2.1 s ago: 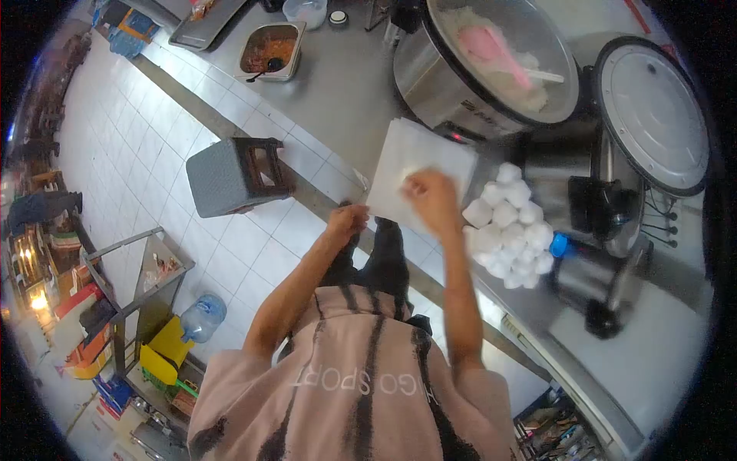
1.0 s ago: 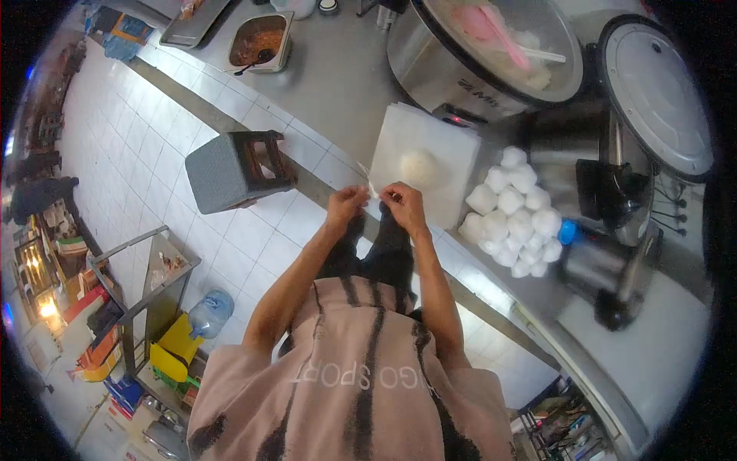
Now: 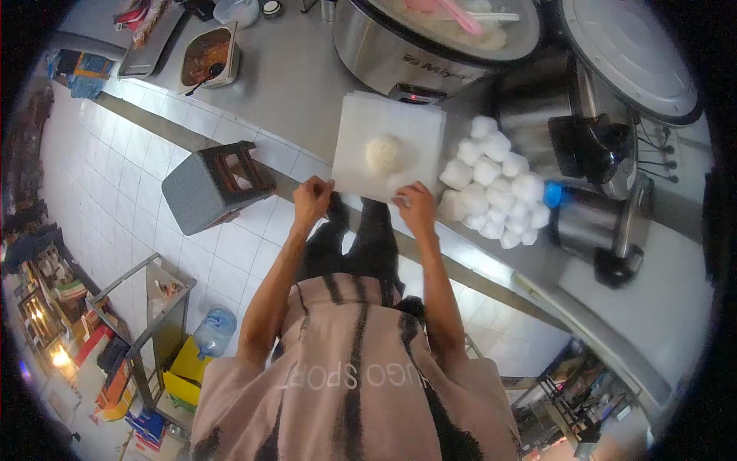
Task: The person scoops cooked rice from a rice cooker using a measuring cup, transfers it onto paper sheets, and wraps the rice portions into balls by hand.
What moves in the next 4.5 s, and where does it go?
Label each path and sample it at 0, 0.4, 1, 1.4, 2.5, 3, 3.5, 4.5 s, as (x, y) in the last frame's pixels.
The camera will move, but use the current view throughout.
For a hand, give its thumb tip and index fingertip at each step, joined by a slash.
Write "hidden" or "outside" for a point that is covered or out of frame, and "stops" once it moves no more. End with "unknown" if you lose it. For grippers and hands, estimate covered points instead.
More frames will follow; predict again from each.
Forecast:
white wrapping paper sheet: (387, 150) (388, 152) (391, 153) (390, 150) (388, 150) (385, 152) (385, 151) (371, 153)
ball of cooked rice: (383, 154) (383, 154) (383, 154) (383, 154) (383, 154) (383, 154) (383, 154) (366, 154)
left hand: (333, 182)/(323, 191) (335, 181)/(324, 190) (345, 180)/(348, 164) (356, 194)/(360, 158) (343, 146)/(339, 143) (377, 199)/(388, 166) (373, 201)/(388, 168) (364, 192)/(372, 179)
right hand: (395, 198)/(399, 194) (421, 203)/(422, 199) (429, 193)/(437, 191) (416, 195)/(411, 181) (414, 166)/(418, 167) (406, 132)/(413, 118) (407, 131)/(414, 118) (386, 182)/(381, 173)

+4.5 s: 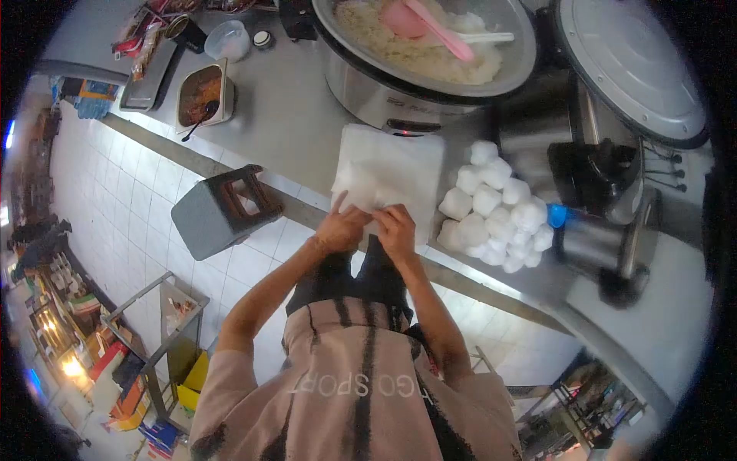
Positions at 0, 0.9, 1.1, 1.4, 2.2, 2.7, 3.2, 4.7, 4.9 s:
white wrapping paper sheet: (366, 190) (386, 191) (385, 195) (385, 193) (388, 185) (386, 198) (369, 219) (558, 250) hidden
ball of cooked rice: (363, 189) (386, 191) (384, 195) (384, 193) (388, 185) (385, 198) (366, 218) (556, 250) hidden
left hand: (361, 229)/(368, 216) (364, 179)/(376, 163) (358, 185)/(369, 177) (356, 197)/(368, 184) (361, 179)/(370, 175) (374, 192)/(377, 181) (353, 225)/(356, 208) (496, 224)/(489, 214) (461, 204)/(460, 199)
right hand: (381, 220)/(376, 212) (415, 199)/(419, 189) (406, 208)/(408, 200) (403, 219)/(407, 203) (412, 192)/(410, 185) (403, 202)/(407, 188) (393, 212)/(400, 199) (554, 241)/(566, 252) (537, 241)/(551, 240)

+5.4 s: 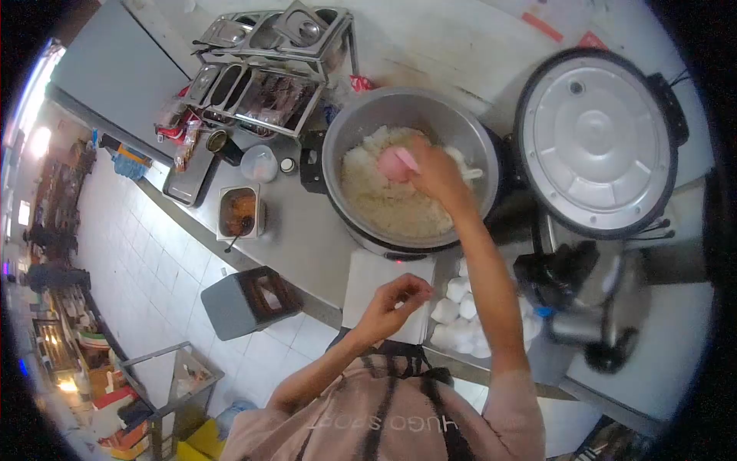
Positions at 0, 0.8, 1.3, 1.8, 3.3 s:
pink measuring cup: (397, 164) (294, 265) (354, 210) (353, 198) (262, 235)
white rice paddle: (470, 174) (426, 165) hidden hidden (321, 209)
rice cooker lid: (597, 144) (597, 144) (597, 144) (597, 144) (426, 135)
left hand: (425, 300)/(427, 296) (329, 287)/(329, 278) (356, 250)/(362, 240) (342, 255)/(333, 232) (297, 295)/(302, 282)
right hand: (413, 168)/(420, 155) (440, 179)/(425, 167) (402, 148)/(398, 139) (431, 181)/(429, 171) (386, 204)/(378, 156)

